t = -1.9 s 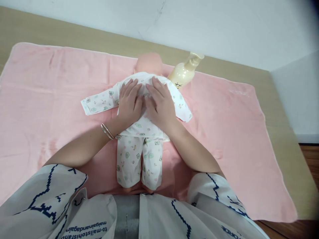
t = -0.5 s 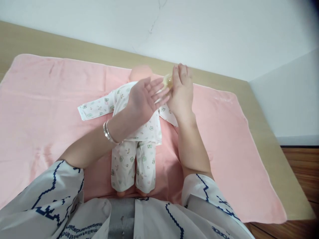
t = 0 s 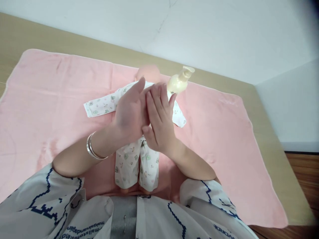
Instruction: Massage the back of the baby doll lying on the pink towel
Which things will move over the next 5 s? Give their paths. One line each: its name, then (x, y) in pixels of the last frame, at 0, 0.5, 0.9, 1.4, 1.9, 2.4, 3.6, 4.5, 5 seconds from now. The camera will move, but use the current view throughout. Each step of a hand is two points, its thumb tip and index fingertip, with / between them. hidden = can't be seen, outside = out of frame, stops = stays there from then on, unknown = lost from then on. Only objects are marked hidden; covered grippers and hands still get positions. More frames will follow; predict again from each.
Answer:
left hand: (141, 80)/(181, 86) (165, 92)/(202, 103) (138, 80)/(178, 81) (170, 101)/(178, 91) (141, 91)/(143, 87) (140, 91)/(142, 88) (144, 101)/(142, 89) (144, 101)/(146, 92) (144, 101)/(144, 90)
right hand: (143, 123)/(148, 86) (154, 139)/(157, 87) (129, 173)/(120, 136) (132, 149)/(128, 112) (141, 105)/(137, 92) (140, 108)/(133, 99) (147, 102)/(150, 88) stops

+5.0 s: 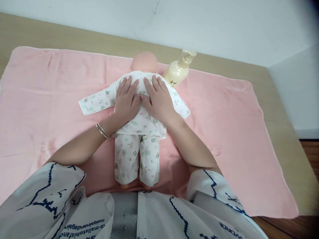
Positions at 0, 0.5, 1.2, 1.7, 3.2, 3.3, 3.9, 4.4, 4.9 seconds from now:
left hand: (140, 94)/(140, 83) (139, 96)/(141, 87) (140, 97)/(141, 85) (139, 98)/(142, 93) (139, 98)/(140, 87) (140, 97)/(140, 84) (137, 97)/(139, 86) (137, 97)/(139, 88) (138, 99)/(140, 93)
right hand: (143, 96)/(145, 80) (144, 97)/(145, 83) (143, 97)/(146, 82) (144, 98)/(145, 87) (144, 97)/(146, 85) (144, 97)/(145, 83) (142, 98)/(144, 84) (143, 100)/(144, 87) (143, 101)/(141, 91)

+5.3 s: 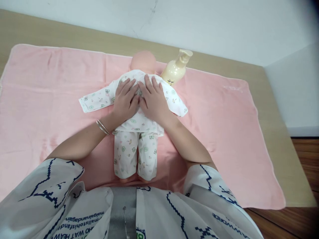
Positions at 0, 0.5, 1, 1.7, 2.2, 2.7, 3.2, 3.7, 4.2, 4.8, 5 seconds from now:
left hand: (138, 95)/(141, 86) (138, 95)/(140, 86) (136, 97)/(137, 80) (137, 93)/(136, 82) (142, 58)/(157, 60) (149, 36)/(177, 39) (143, 93)/(159, 73) (115, 71)/(170, 70) (143, 93)/(147, 83) (133, 90)/(137, 83) (132, 91)/(136, 82)
right hand: (141, 98)/(138, 83) (141, 97)/(138, 83) (144, 94)/(141, 81) (143, 93)/(138, 84) (184, 67)/(198, 37) (179, 76)/(188, 51) (117, 140)/(109, 111) (131, 156)/(118, 117) (135, 113)/(132, 88) (141, 98)/(145, 83) (137, 105)/(128, 93)

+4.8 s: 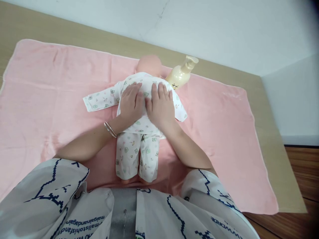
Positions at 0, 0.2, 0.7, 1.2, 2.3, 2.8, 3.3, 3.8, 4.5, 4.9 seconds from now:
left hand: (140, 92)/(143, 85) (139, 92)/(142, 84) (141, 92)/(142, 85) (140, 91)/(142, 86) (145, 97)/(147, 90) (144, 96)/(143, 85) (144, 96)/(145, 86) stops
right hand: (147, 100)/(150, 85) (141, 107)/(134, 94) (140, 110)/(136, 95) (145, 101)/(143, 87) (148, 98)/(147, 83) (146, 101)/(146, 85) (148, 97)/(146, 84) (148, 97)/(147, 84) (148, 100)/(148, 84) (147, 106)/(147, 91)

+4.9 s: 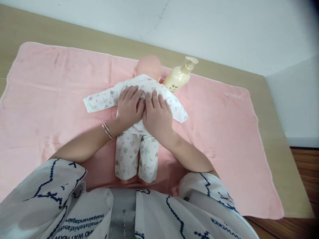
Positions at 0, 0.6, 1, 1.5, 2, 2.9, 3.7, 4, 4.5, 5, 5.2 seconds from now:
right hand: (146, 106)/(147, 92) (145, 115)/(145, 100) (147, 103)/(151, 89) (146, 105)/(148, 87) (146, 106)/(147, 90) (145, 105)/(146, 89) (147, 106)/(148, 94) (146, 102)/(147, 87) (147, 101)/(146, 86) (147, 104)/(147, 91) (147, 100)/(147, 85)

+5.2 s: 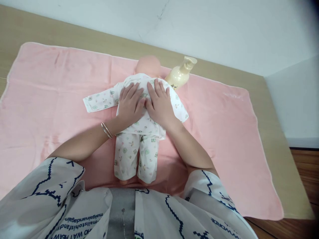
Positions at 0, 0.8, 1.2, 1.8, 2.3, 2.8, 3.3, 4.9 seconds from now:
left hand: (143, 99)/(144, 92) (143, 102)/(144, 97) (144, 99)/(144, 90) (145, 99)/(143, 84) (141, 99)/(140, 85) (139, 96)/(141, 87) (137, 65)/(158, 59) unknown
right hand: (146, 100)/(146, 85) (145, 108)/(145, 93) (147, 100)/(145, 87) (144, 104)/(142, 86) (148, 97)/(144, 84) (146, 99)/(144, 84) (186, 75)/(206, 42) (149, 158)/(144, 109)

